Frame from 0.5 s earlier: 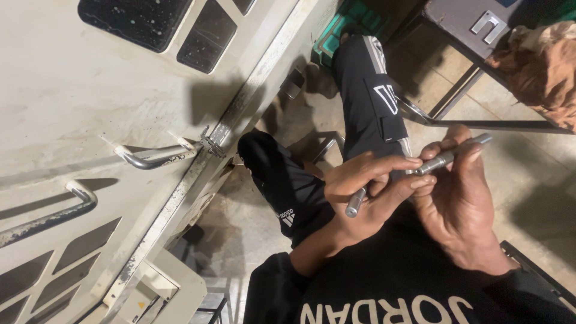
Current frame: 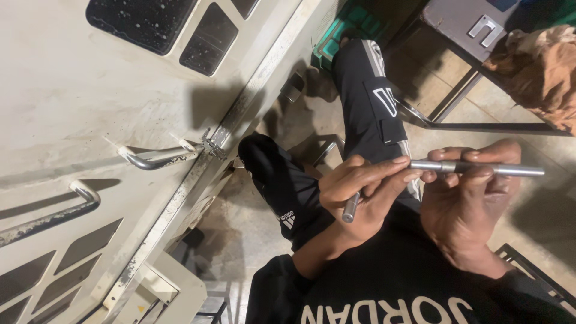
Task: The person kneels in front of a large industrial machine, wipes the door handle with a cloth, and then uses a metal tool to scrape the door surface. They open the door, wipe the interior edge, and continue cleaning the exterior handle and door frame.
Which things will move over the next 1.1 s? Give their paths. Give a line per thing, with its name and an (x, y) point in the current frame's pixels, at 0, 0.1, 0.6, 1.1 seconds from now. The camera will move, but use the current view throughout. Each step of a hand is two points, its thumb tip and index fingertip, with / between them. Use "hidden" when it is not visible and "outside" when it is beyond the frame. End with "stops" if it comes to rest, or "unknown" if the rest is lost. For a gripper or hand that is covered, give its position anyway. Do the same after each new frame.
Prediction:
stepped steel shaft: (476, 168) (477, 170) (476, 173) (459, 163)
steel rod: (352, 205) (351, 206) (348, 202) (356, 191)
left hand: (410, 173)/(411, 171) (411, 173)/(410, 169) (408, 175)/(402, 166) (402, 168)/(401, 150)
right hand: (485, 168)/(469, 170) (482, 170)/(472, 166) (473, 173)/(472, 168) (468, 168)/(450, 162)

